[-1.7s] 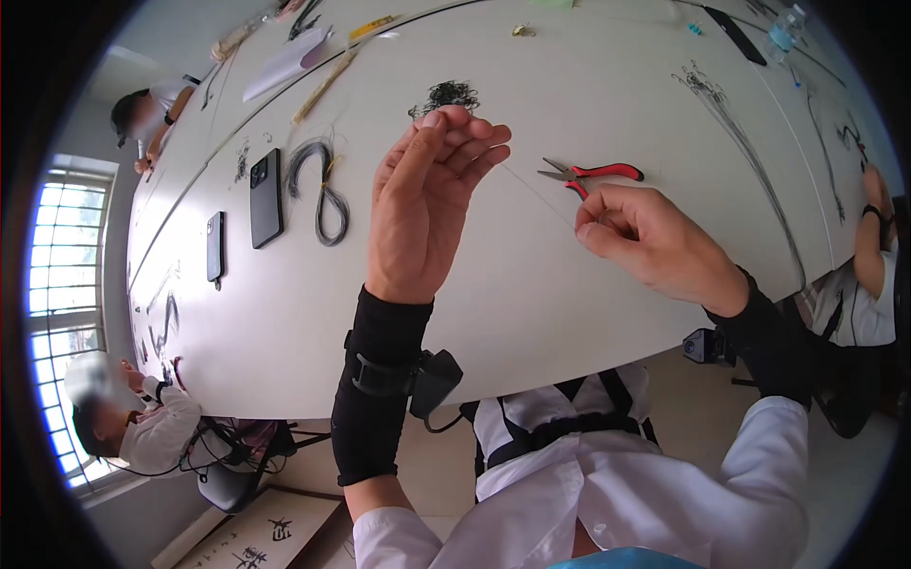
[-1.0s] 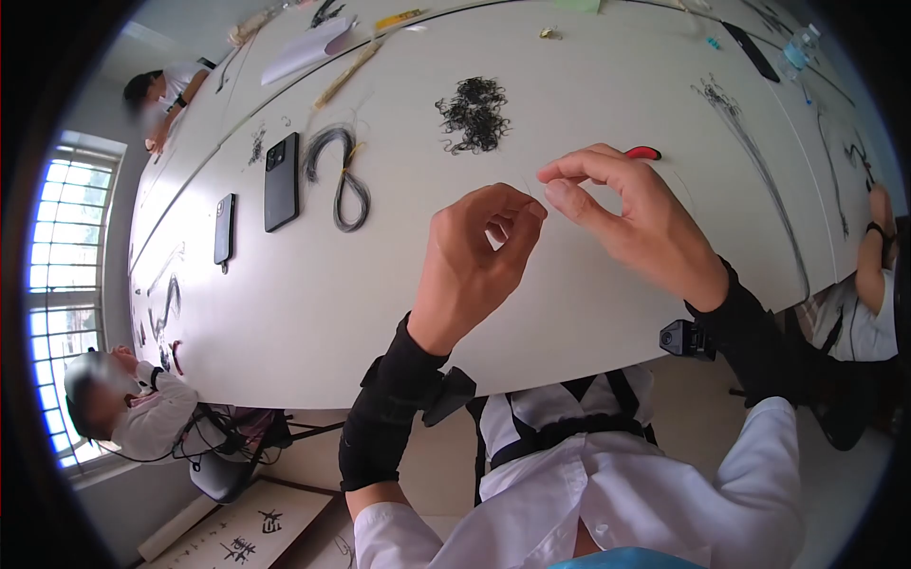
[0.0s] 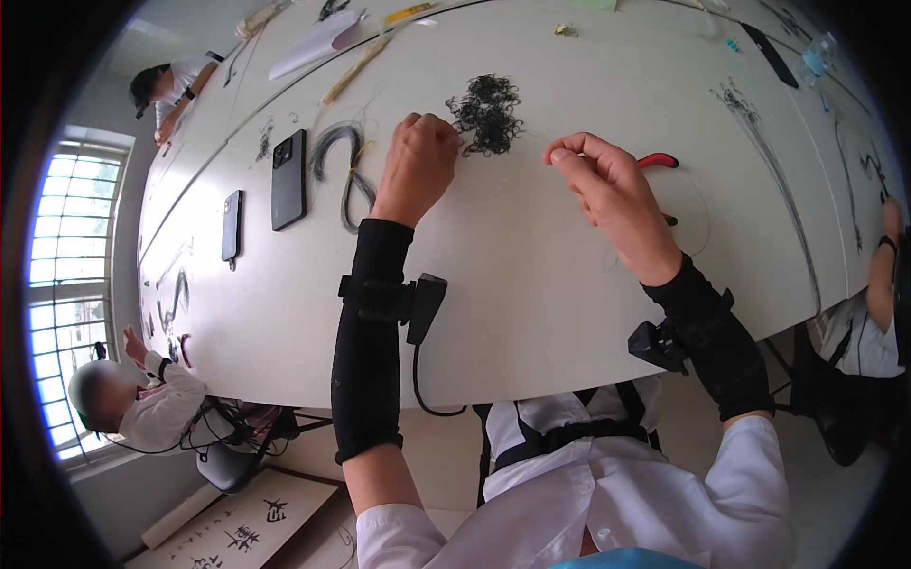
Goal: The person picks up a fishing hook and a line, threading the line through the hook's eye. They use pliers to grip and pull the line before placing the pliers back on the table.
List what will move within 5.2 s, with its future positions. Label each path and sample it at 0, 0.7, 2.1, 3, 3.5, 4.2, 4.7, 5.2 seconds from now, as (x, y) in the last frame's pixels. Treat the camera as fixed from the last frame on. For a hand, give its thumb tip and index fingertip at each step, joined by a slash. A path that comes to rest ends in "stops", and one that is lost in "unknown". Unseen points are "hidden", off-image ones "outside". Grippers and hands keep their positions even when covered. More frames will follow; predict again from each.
thin gray fishing line: (707, 220) (701, 223) (699, 226) (699, 230) (697, 232) (694, 240) (690, 245) (611, 273)
small black fishing hook: hidden (523, 184) (519, 176) (521, 179) (519, 178) (521, 184) (519, 190) (520, 205)
left hand: (450, 136)/(447, 130) (511, 193)/(517, 167) (506, 177)/(517, 185) (507, 177)/(518, 185) (508, 177)/(516, 185) (513, 182)/(516, 189) (511, 181)/(512, 193) (513, 199)/(511, 211)
right hand: (557, 153)/(547, 169) (540, 175)/(532, 198) (558, 152)/(552, 169) (533, 185)/(529, 201) (526, 188)/(523, 201) (534, 188)/(532, 199) (530, 206)/(530, 215) (548, 183)/(541, 169)

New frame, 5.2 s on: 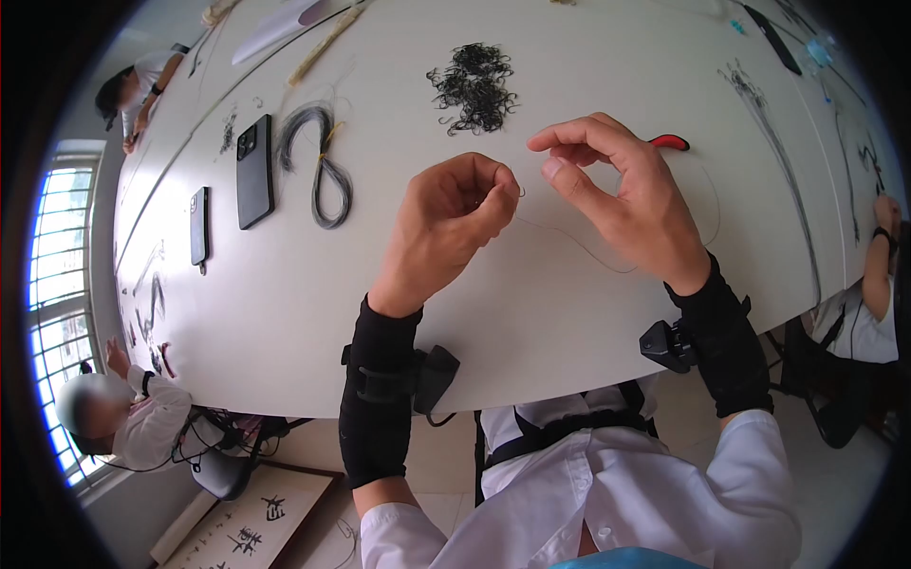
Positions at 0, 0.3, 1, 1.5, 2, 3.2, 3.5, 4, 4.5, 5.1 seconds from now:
thin gray fishing line: (626, 270) (631, 275) (624, 275) (616, 278) (710, 244) (514, 197) (586, 308) (575, 319) stops
small black fishing hook: (521, 192) (532, 222) hidden hidden (487, 149) (485, 201) (484, 216) (516, 190) (527, 199) (529, 197)
left hand: (514, 185)/(509, 198) (524, 216)/(516, 229) (521, 179)/(531, 188) (515, 176)/(523, 190) (474, 150)/(492, 164) (313, 254)/(320, 257) (470, 218)/(465, 220) (505, 193)/(499, 192) (515, 203)/(510, 198) (518, 201)/(511, 192)
right hand: (555, 167)/(545, 150) (539, 208)/(531, 200) (544, 175)/(544, 167) (541, 172)/(539, 164) (529, 220)/(538, 213) (726, 96)/(701, 74) (598, 170)/(562, 140) (590, 157)/(562, 119) (549, 199)/(546, 195) (551, 188)/(555, 190)

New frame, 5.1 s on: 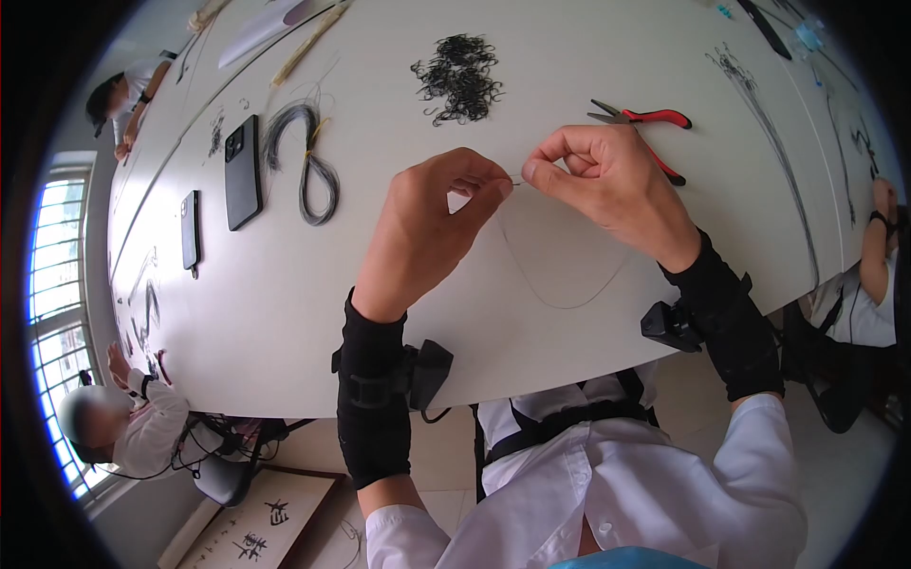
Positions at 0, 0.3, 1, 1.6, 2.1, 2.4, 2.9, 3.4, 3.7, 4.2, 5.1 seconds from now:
right hand: (536, 173)/(541, 176) (537, 179)/(542, 182) (537, 183)/(541, 185) (533, 176)/(536, 181) (534, 160)/(540, 169) (530, 173)/(535, 181) stops

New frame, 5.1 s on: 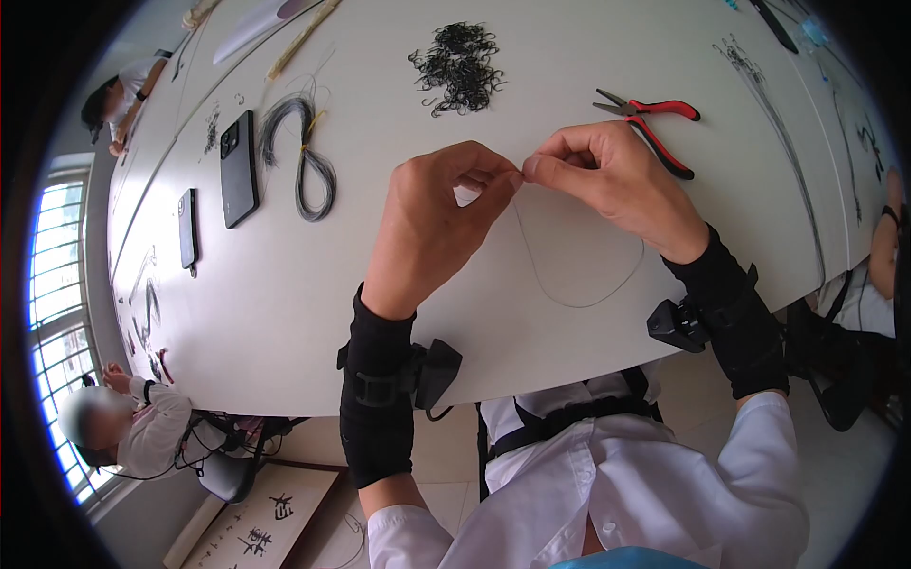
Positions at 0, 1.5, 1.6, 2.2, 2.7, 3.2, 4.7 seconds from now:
small black fishing hook: (522, 174) (521, 176) (521, 176) (522, 173) (523, 174) (522, 168) (520, 142)
left hand: (513, 180)/(507, 174) (514, 183)/(507, 176) (512, 183)/(506, 176) (508, 174)/(507, 165) (512, 182)/(508, 174) (511, 174)/(508, 170) (510, 153)/(505, 143)
right hand: (531, 168)/(537, 177) (533, 175)/(534, 180) (534, 174)/(535, 182) (535, 169)/(533, 179) (532, 171)/(533, 180) (535, 155)/(535, 166) (540, 144)/(537, 152)

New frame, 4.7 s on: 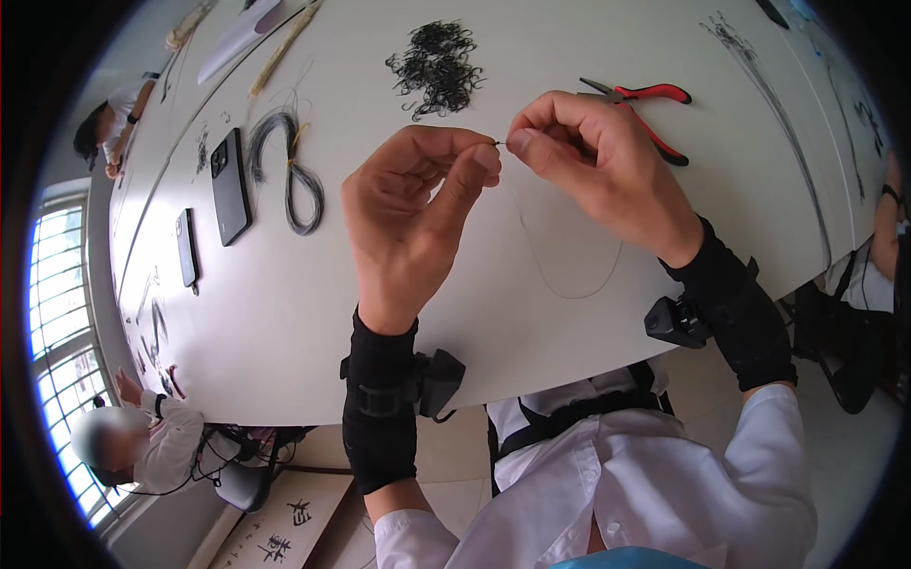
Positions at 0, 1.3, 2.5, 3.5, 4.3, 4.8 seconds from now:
thin gray fishing line: (576, 297) (591, 277) (607, 269) (620, 264) (620, 256) (631, 253)
small black fishing hook: (497, 144) (530, 156) (535, 157) (535, 156) (531, 153) (508, 136)
left hand: (486, 156)/(482, 146) (515, 166)/(510, 158) (518, 168)/(513, 160) (520, 168)/(515, 160) (513, 165)/(508, 158) (499, 150)/(488, 144)
right hand: (518, 144)/(518, 152) (536, 129)/(542, 129) (535, 128)/(542, 130) (534, 128)/(545, 129) (528, 135)/(540, 136) (518, 154)/(517, 161)

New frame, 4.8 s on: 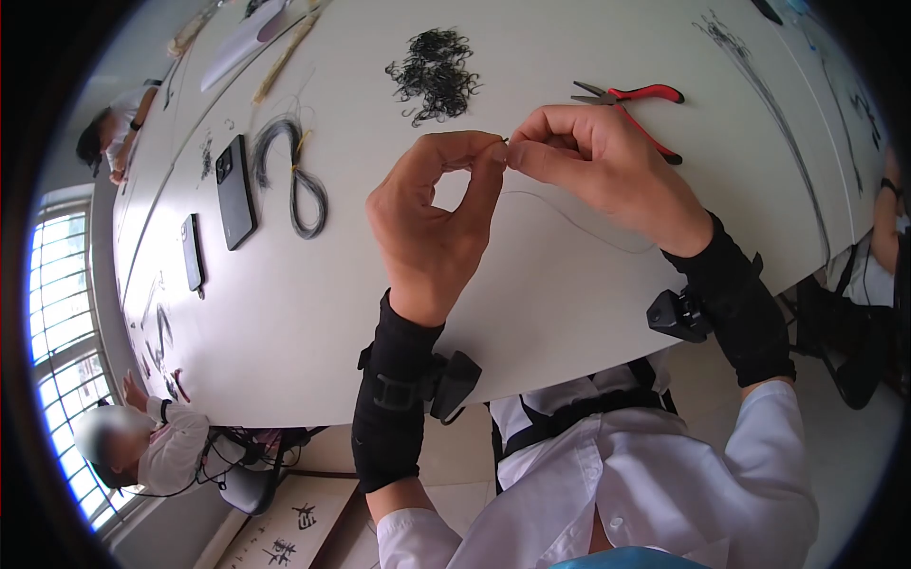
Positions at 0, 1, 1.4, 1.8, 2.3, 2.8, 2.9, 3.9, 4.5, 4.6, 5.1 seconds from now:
thin gray fishing line: (626, 250) (613, 238) (589, 229) (532, 196) (528, 195) (577, 212) (528, 193) (525, 193) (579, 202) (579, 202) (544, 211)
left hand: (496, 153)/(485, 148) (492, 150)/(485, 146) (485, 142)/(487, 142) (493, 153)/(484, 147) (483, 149)/(479, 145) (496, 154)/(492, 151) (486, 149)/(480, 145) (488, 152)/(485, 147) (502, 165)/(495, 158) (501, 163)/(493, 155) (476, 143)/(479, 137)
right hand: (514, 157)/(514, 164) (515, 145)/(513, 157) (505, 141)/(503, 146) (512, 147)/(526, 136) (515, 162)/(523, 157) (518, 144)/(526, 145) (513, 157)/(521, 152) (517, 152)/(525, 145) (514, 138)/(513, 155) (515, 139)/(514, 155) (505, 176)/(469, 152)

